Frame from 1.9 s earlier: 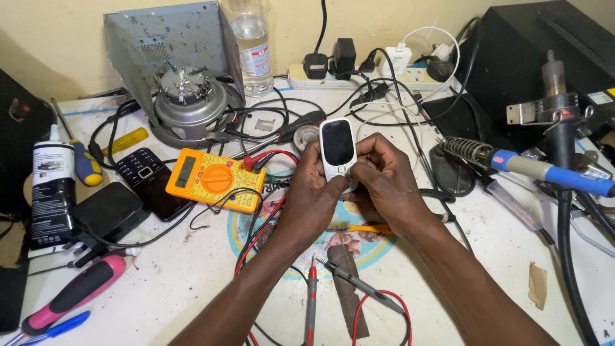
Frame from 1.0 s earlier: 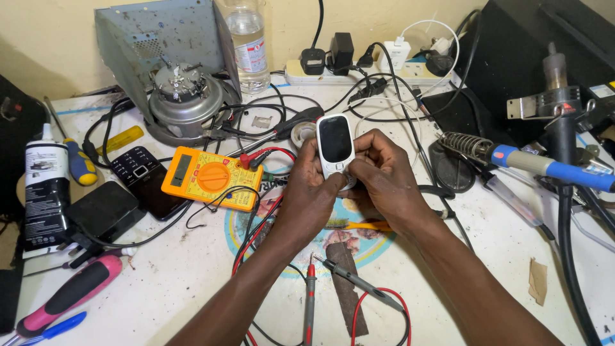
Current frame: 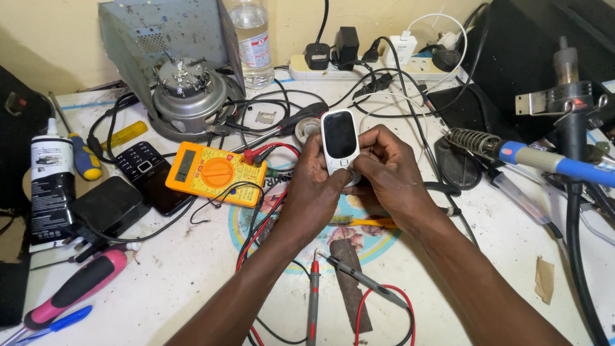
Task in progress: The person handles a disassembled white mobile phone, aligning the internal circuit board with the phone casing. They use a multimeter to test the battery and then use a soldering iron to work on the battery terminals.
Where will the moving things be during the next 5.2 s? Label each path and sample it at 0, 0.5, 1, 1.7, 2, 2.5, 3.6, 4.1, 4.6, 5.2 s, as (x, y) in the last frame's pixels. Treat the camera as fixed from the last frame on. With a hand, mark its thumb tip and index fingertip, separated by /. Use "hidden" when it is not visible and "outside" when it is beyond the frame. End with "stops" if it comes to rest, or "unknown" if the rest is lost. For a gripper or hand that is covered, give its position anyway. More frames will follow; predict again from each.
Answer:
left hand: (346, 176)/(346, 139) (345, 175)/(347, 140) (347, 176)/(348, 139) (345, 175)/(348, 139) (345, 174)/(347, 139) (345, 174)/(347, 138) (338, 155)/(342, 134) (340, 161)/(345, 139) stops

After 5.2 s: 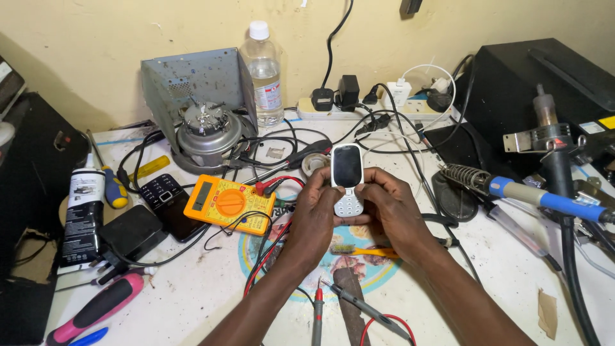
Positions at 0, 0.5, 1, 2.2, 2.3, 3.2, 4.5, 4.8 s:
left hand: (342, 190)/(350, 170) (346, 194)/(350, 171) (352, 211)/(352, 163) (346, 192)/(342, 170) (346, 192)/(343, 170) (342, 197)/(343, 172) stops
right hand: (356, 189)/(347, 186) (357, 189)/(344, 186) (363, 181)/(352, 177) (354, 202)/(338, 184) (353, 202)/(338, 184) (347, 202)/(334, 187) stops

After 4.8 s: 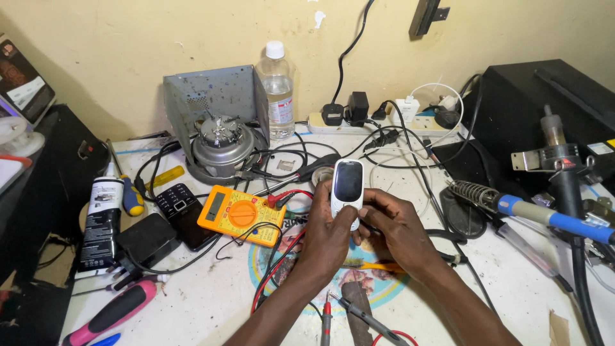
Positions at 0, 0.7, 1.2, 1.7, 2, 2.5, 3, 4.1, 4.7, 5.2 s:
white mobile phone: (347, 194) (346, 194) (347, 194) (347, 193) (346, 194) (326, 192) (341, 204) (342, 205) (347, 208) (348, 209)
black phone battery: hidden hidden hidden hidden hidden (328, 199) (342, 212) (379, 192) (354, 217) (352, 217)
left hand: (351, 210)/(350, 184) (352, 212)/(350, 185) (352, 211)/(351, 185) (352, 210)/(351, 183) (354, 208)/(352, 184) (310, 168)/(351, 170) (322, 176)/(362, 194) (322, 175)/(374, 181) (327, 176)/(369, 204) (329, 177)/(376, 199)
right hand: (358, 214)/(343, 201) (357, 216)/(345, 201) (357, 217)/(344, 200) (355, 218)/(343, 201) (355, 216)/(344, 199) (350, 211)/(342, 193) (349, 219)/(354, 195) (391, 192)/(396, 177) (360, 214)/(367, 197) (358, 221)/(365, 203)

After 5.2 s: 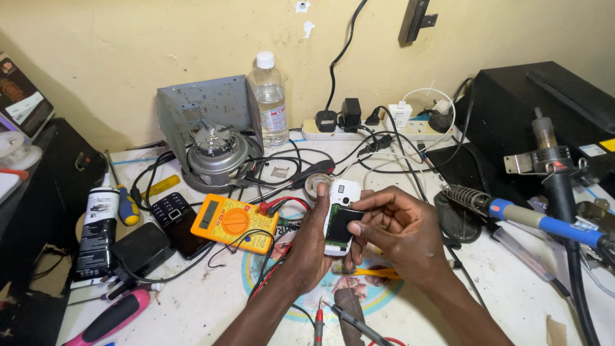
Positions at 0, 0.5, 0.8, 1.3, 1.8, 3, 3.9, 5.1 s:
white mobile phone: (341, 217) (338, 215) (337, 217) (335, 214) (352, 205) (347, 202) (353, 201) (355, 202)
left hand: (321, 186)/(370, 207) (317, 186)/(356, 207) (316, 185)/(362, 198) (327, 191)/(356, 185) (347, 200)/(346, 197) (343, 196)/(343, 196) (345, 200)/(353, 200) (348, 202)/(354, 199)
right hand: (350, 229)/(357, 211) (342, 225)/(348, 206) (341, 226)/(345, 209) (343, 222)/(345, 208) (360, 206)/(358, 204) (353, 216)/(354, 208) (359, 212)/(350, 205) (362, 214)/(354, 209)

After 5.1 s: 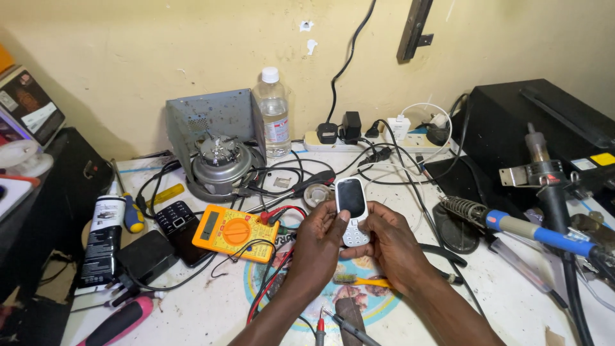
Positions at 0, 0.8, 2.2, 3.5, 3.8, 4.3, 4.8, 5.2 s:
white mobile phone: (353, 212) (354, 211) (350, 211) (351, 208) (330, 195) (329, 207) (334, 212) (329, 209)
left hand: (346, 211)/(352, 209) (344, 223)/(353, 208) (343, 225)/(352, 210) (342, 207)/(352, 206) (318, 195)/(331, 195) (313, 190)/(340, 192) (330, 193)/(354, 215) (321, 192)/(341, 195)
right hand: (360, 224)/(352, 219) (359, 226)/(349, 215) (360, 226)/(343, 214) (355, 222)/(347, 215) (350, 224)/(349, 211) (351, 224)/(349, 209) (343, 228)/(346, 203) (345, 229)/(364, 214)

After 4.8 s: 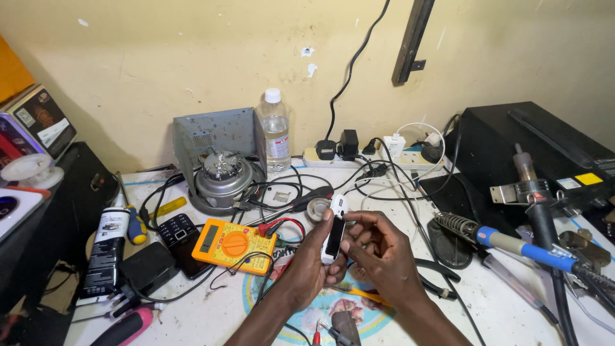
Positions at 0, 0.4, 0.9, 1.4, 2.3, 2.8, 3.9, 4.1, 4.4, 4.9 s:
white mobile phone: (333, 229) (329, 224) (346, 244) (333, 237) stops
black phone battery: (334, 237) (341, 241) (383, 213) (336, 233) (326, 258) hidden hidden hidden hidden hidden
red multimeter probe: (316, 337) (316, 337) (316, 337) (316, 337) (316, 337) (316, 337) (286, 246) (297, 250) (300, 247) (309, 248)
black multimeter probe: (340, 337) (340, 337) (340, 337) (340, 337) (356, 328) (370, 259) (380, 262) (379, 263) (385, 258) (414, 250)
left hand: (330, 210)/(353, 231) (321, 209)/(340, 212) (339, 232)/(333, 223) (327, 231)/(332, 224) (333, 258)/(339, 247) (313, 312)/(326, 305) (310, 246)/(315, 232) (317, 247)/(328, 245) (320, 243)/(331, 244) (325, 245)/(337, 247)
right hand: (343, 244)/(345, 219) (344, 245)/(363, 230) (391, 217)/(389, 198) (352, 242)/(357, 228) (368, 326)/(365, 325) (346, 262)/(351, 262) (353, 264)/(358, 267) (352, 263)/(355, 264) (374, 246)/(363, 235) (379, 244)/(373, 226)

